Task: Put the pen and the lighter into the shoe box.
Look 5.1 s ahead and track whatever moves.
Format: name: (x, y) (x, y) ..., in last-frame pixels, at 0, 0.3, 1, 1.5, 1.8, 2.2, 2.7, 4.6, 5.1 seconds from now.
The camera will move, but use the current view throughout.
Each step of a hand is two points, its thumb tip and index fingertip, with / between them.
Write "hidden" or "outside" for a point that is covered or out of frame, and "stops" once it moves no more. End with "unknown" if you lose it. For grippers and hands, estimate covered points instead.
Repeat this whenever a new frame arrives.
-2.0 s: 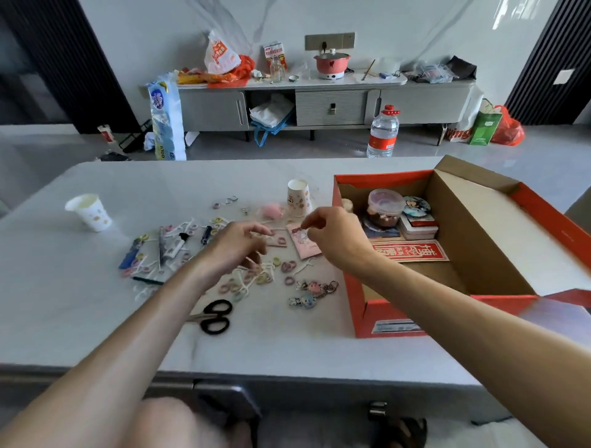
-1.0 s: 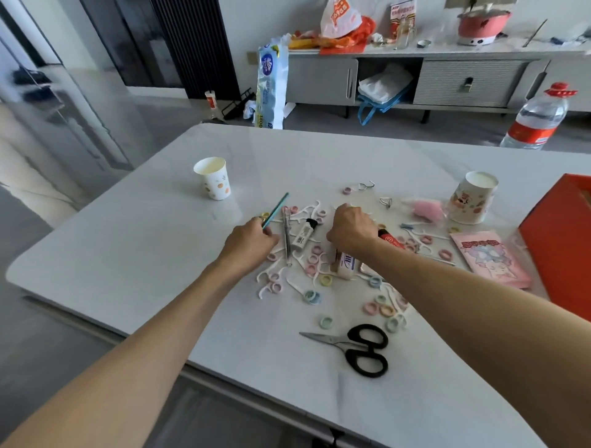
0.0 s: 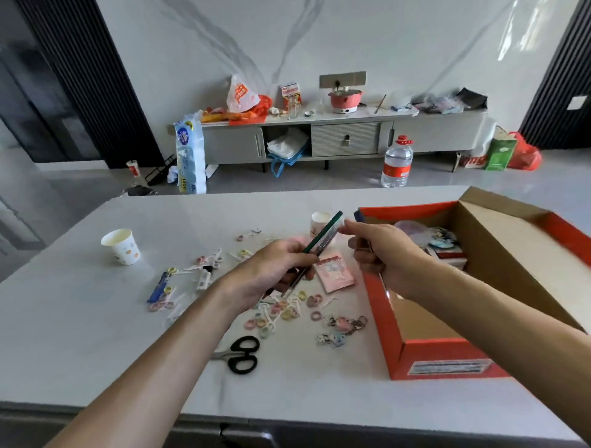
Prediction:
dark green pencil: (319, 236) (447, 232) (474, 220) (433, 278) (423, 274) stops
clear-barrel pen: (315, 252) (418, 242) (425, 244) (405, 256) (411, 260) (412, 258) (416, 251) (434, 277) (432, 279)
thin metal tool with dark blue handle: (368, 240) (469, 247) (488, 218) hidden hidden hidden (432, 275) (455, 285) (454, 280)
left hand: (315, 259)/(317, 262) (422, 253)/(419, 259) (419, 246)/(411, 244) (399, 256)/(391, 259) (402, 260)/(398, 262) (402, 259)/(399, 262) (408, 251)/(408, 266) (386, 258)/(386, 250) (385, 258)/(384, 249)
right hand: (343, 225)/(340, 234) (435, 229)/(435, 234) (469, 209)/(463, 220) (451, 276)/(443, 279) (441, 271)/(437, 275) (438, 275)/(432, 277) (406, 254)/(411, 261) (450, 275)/(448, 281) (449, 274)/(450, 275)

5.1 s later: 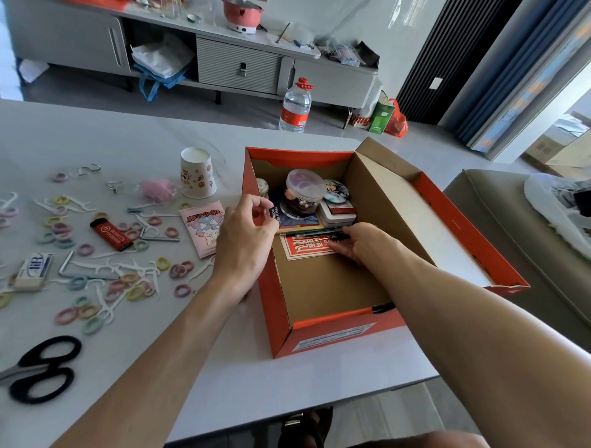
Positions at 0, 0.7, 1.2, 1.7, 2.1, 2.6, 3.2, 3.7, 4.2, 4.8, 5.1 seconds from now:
flat blue stationery case: hidden hidden outside outside outside outside outside (219, 210) (287, 218) stops
white lighter with black top: outside outside outside outside outside outside outside (258, 238) (341, 244) stops
red lighter: (112, 234) (112, 234) (112, 234) (112, 234) (101, 227) (87, 217) (58, 205) (275, 206) (348, 237) (353, 240) (356, 242)
left hand: (271, 215)/(271, 203) (271, 217)/(272, 206) (162, 261)/(170, 258) outside outside outside outside (255, 250)/(234, 228) (305, 229)/(299, 216) (297, 220)/(296, 221) (295, 220)/(294, 222)
right hand: (337, 230)/(337, 230) (340, 233)/(333, 238) (242, 239)/(232, 239) (98, 258)/(96, 248) (69, 235)/(78, 236) (96, 226)/(84, 223) (46, 220)/(32, 226) (248, 240)/(249, 233) (339, 248)/(340, 234) (343, 240)/(337, 230) (348, 237)/(343, 227)

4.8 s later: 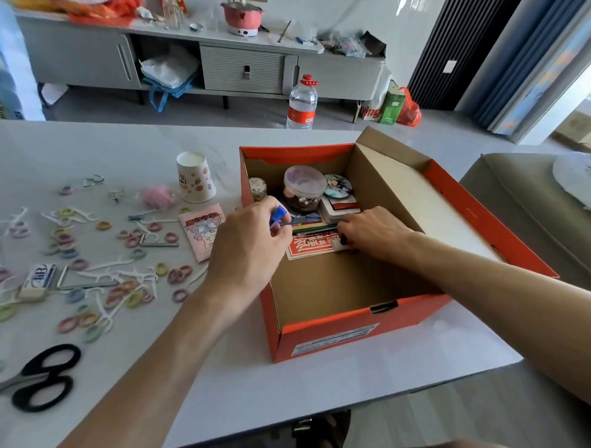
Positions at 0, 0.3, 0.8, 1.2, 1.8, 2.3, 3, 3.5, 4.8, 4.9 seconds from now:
flat blue stationery case: (277, 215) (276, 215) (273, 215) (274, 215) (274, 215) (274, 214) (275, 199) (276, 206) (309, 245) (309, 245)
red lighter: (352, 235) (356, 237) (361, 240) (342, 265) (346, 266) (347, 255) (353, 253) stops
left hand: (287, 218)/(286, 219) (286, 218)/(285, 220) (285, 216)/(285, 221) (285, 217)/(286, 222) (287, 215)/(287, 220) (285, 215)/(286, 221) (275, 205)/(275, 188) (283, 214)/(277, 200) (270, 225)/(265, 214) (264, 222)/(260, 212)
right hand: (346, 236)/(340, 227) (350, 233)/(345, 223) (341, 233)/(337, 240) (348, 260)/(345, 258) (358, 270)/(354, 257) (351, 254)/(348, 245) (334, 234)/(340, 227) (299, 188)/(299, 191) (318, 248)/(316, 231) (309, 237)/(310, 224)

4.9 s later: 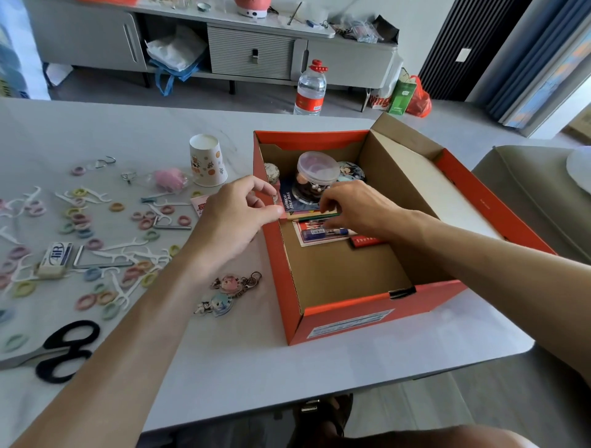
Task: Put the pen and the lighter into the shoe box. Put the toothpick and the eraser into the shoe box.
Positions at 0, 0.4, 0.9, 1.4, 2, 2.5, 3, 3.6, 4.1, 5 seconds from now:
eraser in 4B sleeve: (54, 260) (41, 260) (26, 261) (62, 265) (99, 269) (99, 269) (94, 262) (64, 213) (338, 274) (344, 279)
silver hex key: (92, 265) (92, 265) (92, 265) hidden hidden hidden (20, 240) (180, 216) (307, 197) (345, 222)
short silver hex key: (172, 227) (172, 227) (172, 227) (172, 227) (164, 223) (97, 209) (37, 235) (186, 214) (311, 196) (348, 220)
left hand: (281, 206)/(278, 197) (118, 208)/(137, 201) (22, 249)/(19, 239) (61, 253)/(42, 231) (61, 246)/(57, 238) (82, 211)/(95, 217) outside/(6, 210) (84, 221)/(87, 250) (305, 199)/(316, 218) (348, 223)/(344, 233)
right hand: (323, 224)/(324, 211) (207, 211)/(199, 216) (112, 253)/(111, 250) (154, 218)/(144, 220) (174, 217)/(175, 221) (89, 221)/(91, 228) (90, 261)/(108, 242) (68, 226)/(67, 195) (343, 282)/(329, 265) (344, 217)/(349, 216)

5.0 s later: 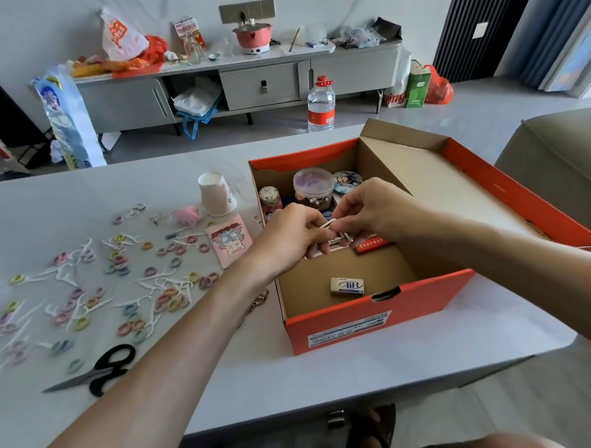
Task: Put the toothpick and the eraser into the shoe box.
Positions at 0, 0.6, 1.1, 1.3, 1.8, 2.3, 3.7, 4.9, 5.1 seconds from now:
eraser in 4B sleeve: (347, 286) (347, 286) (347, 286) (347, 286) (347, 286) (347, 286) (347, 286) (378, 257) (380, 257)
silver hex key: (334, 231) (362, 260) (362, 261) (363, 260) (363, 264) (367, 260) (371, 252) hidden hidden
short silver hex key: (338, 228) (375, 257) (370, 258) (370, 257) (375, 261) (371, 258) hidden hidden hidden
left hand: (332, 233)/(330, 242) (323, 239)/(328, 231) (322, 232)/(325, 228) (323, 232)/(326, 227) (328, 233)/(328, 228) (329, 233)/(327, 229) (320, 226)/(324, 227) (315, 221)/(322, 226) (315, 221)/(322, 226)
right hand: (327, 227)/(332, 225) (378, 258)/(378, 245) (381, 243)/(377, 237) (381, 245)/(379, 237) (384, 247)/(381, 244) (382, 246)/(380, 238) (375, 241)/(373, 235) (384, 250)/(378, 241) (383, 251)/(377, 240)

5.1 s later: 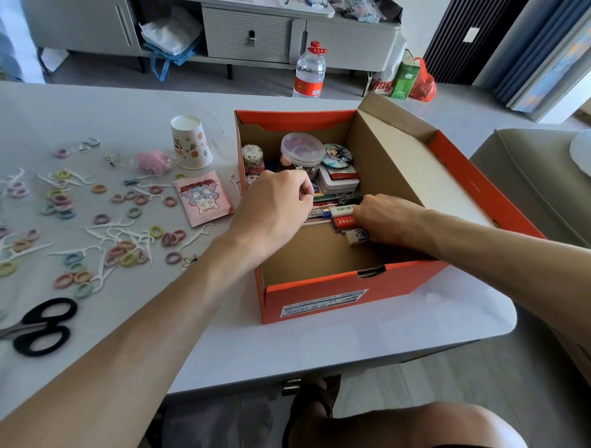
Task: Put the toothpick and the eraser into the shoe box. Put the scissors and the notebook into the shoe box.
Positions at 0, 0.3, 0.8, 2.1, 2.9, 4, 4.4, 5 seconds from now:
black-handled scissors: (31, 327) (31, 327) (31, 327) outside outside (224, 117) (284, 162) (272, 165)
pink cartoon notebook: (203, 198) (203, 198) (203, 198) (101, 177) outside (303, 138) (359, 250) (351, 261)
pink puff in clear wrapper: (152, 162) (152, 162) (152, 162) hidden hidden (308, 143) (366, 250) (360, 259)
left hand: (306, 188)/(312, 194) (304, 176)/(312, 182) (43, 297)/(40, 286) (33, 190)/(53, 202) outside (268, 129)/(283, 141) (270, 178)/(284, 141) (269, 180)/(270, 164)
right hand: (363, 231)/(359, 219) (347, 222)/(354, 217) (123, 278)/(126, 267) (108, 174)/(108, 159) (109, 141)/(118, 135) (311, 140)/(302, 131) (383, 252)/(365, 244) (355, 250)/(353, 245)

